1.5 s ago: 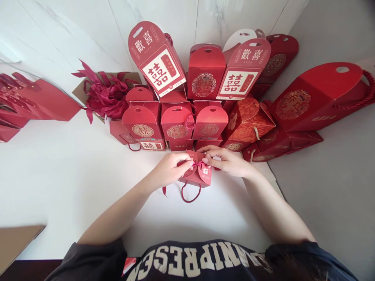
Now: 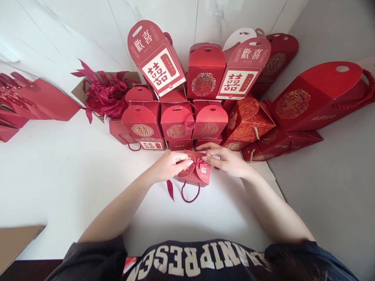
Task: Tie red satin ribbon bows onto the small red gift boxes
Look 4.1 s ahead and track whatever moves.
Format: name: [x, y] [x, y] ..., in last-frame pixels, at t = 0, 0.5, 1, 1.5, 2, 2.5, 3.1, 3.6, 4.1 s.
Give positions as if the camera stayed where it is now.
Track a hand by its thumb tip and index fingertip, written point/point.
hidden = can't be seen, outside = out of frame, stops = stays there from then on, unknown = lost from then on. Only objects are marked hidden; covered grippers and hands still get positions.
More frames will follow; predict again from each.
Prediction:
small red gift box with cord handle: [195, 170] [193, 168] [191, 169] [188, 175] [190, 171] stops
red satin ribbon: [196, 164] [191, 164] [190, 163] [191, 170] [190, 167] [188, 166] [192, 162] [195, 162] [191, 163]
left hand: [193, 160]/[180, 169] [183, 167]/[179, 172] [184, 157]/[176, 167] [185, 167]/[174, 174] [182, 167]/[171, 173] [175, 176]/[177, 178] [187, 162]/[187, 166] [191, 163]/[192, 161] [192, 168]/[193, 165]
right hand: [204, 158]/[204, 166] [205, 161]/[207, 168] [204, 164]/[211, 173] [202, 165]/[210, 173] [202, 164]/[214, 171] [203, 160]/[211, 167] [204, 160]/[213, 167] [205, 164]/[204, 170] [197, 163]/[188, 163]

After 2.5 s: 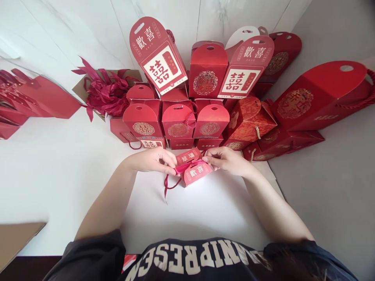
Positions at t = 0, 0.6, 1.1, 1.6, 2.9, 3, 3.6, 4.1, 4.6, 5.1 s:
left hand: [176, 174]/[178, 176] [188, 161]/[188, 165] [192, 161]/[193, 160] [193, 167]/[194, 163] [195, 163]/[191, 167] [195, 162]/[191, 167] [194, 161]/[190, 159] [192, 159]/[188, 159] stops
right hand: [204, 159]/[212, 166] [205, 159]/[214, 166] [206, 163]/[205, 169] [198, 162]/[189, 162] [197, 159]/[196, 162] [197, 160]/[196, 162] [199, 156]/[199, 157] [195, 157]/[195, 158] [197, 153]/[196, 157] [193, 162]/[195, 162]

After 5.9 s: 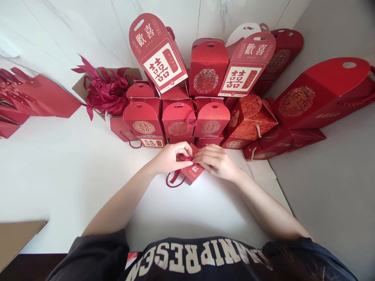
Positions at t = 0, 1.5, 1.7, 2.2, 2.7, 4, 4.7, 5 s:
small red gift box with cord handle: [193, 167] [192, 165] [192, 165] [192, 165] [191, 164] [191, 162] stops
left hand: [193, 164]/[191, 158] [189, 159]/[182, 157] [186, 155]/[183, 162] [189, 157]/[183, 163] [182, 158]/[176, 163] [180, 158]/[175, 160] [177, 162]/[180, 157] [176, 161]/[184, 156]
right hand: [199, 164]/[192, 164] [196, 158]/[194, 156] [196, 157]/[194, 157] [198, 155]/[201, 160] [206, 148]/[211, 154] [201, 149]/[204, 154] [189, 175]/[189, 166] [186, 182]/[182, 177]

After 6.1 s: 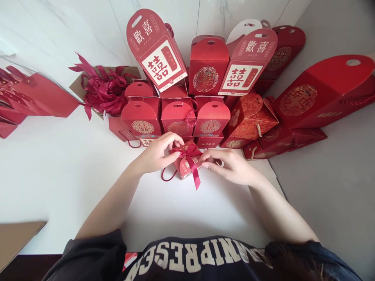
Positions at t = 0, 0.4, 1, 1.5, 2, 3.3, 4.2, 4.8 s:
small red gift box with cord handle: [188, 160] [189, 160] [189, 164] [185, 168] [188, 168] [189, 163] stops
red satin ribbon: [188, 155] [189, 156] [189, 160] [185, 163] [189, 165] [187, 159] [187, 159] [187, 156]
left hand: [180, 152]/[182, 148] [183, 159]/[175, 160] [183, 157]/[172, 166] [184, 154]/[171, 164] [186, 161]/[172, 170] [181, 155]/[173, 165] [184, 154]/[172, 161] [184, 150]/[172, 159]
right hand: [204, 166]/[201, 165] [203, 160]/[205, 159] [200, 163]/[197, 164] [203, 170]/[205, 171] [196, 166]/[199, 166] [202, 151]/[200, 156] [205, 164]/[213, 174] [223, 157]/[224, 162]

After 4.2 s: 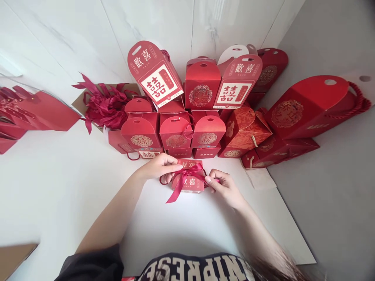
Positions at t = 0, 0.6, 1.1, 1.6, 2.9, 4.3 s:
left hand: [184, 166]/[171, 174] [184, 163]/[171, 172] [184, 169]/[165, 172] [182, 173]/[166, 172] [178, 182]/[165, 175] [175, 169]/[166, 174]
right hand: [205, 177]/[213, 186] [222, 169]/[224, 174] [169, 189]/[171, 203] [164, 230]/[162, 231] [190, 166]/[198, 173] [195, 165]/[202, 173]

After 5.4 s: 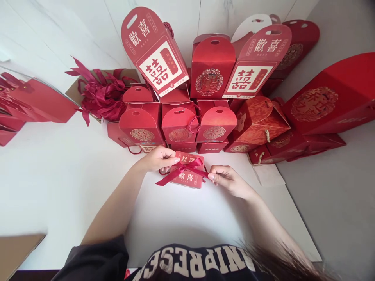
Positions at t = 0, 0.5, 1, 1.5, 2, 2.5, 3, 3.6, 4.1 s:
left hand: [180, 160]/[167, 166] [180, 160]/[168, 168] [176, 156]/[173, 160] [189, 164]/[187, 165] [190, 168]/[188, 169] [181, 170]/[183, 154] [173, 190]/[181, 161] [180, 187]/[177, 155] [179, 189]/[174, 153]
right hand: [209, 175]/[217, 184] [215, 170]/[221, 180] [219, 160]/[219, 168] [205, 158]/[200, 156] [193, 159]/[202, 166] [202, 151]/[195, 155] [204, 178]/[201, 165] [212, 158]/[197, 152] [190, 186]/[194, 151]

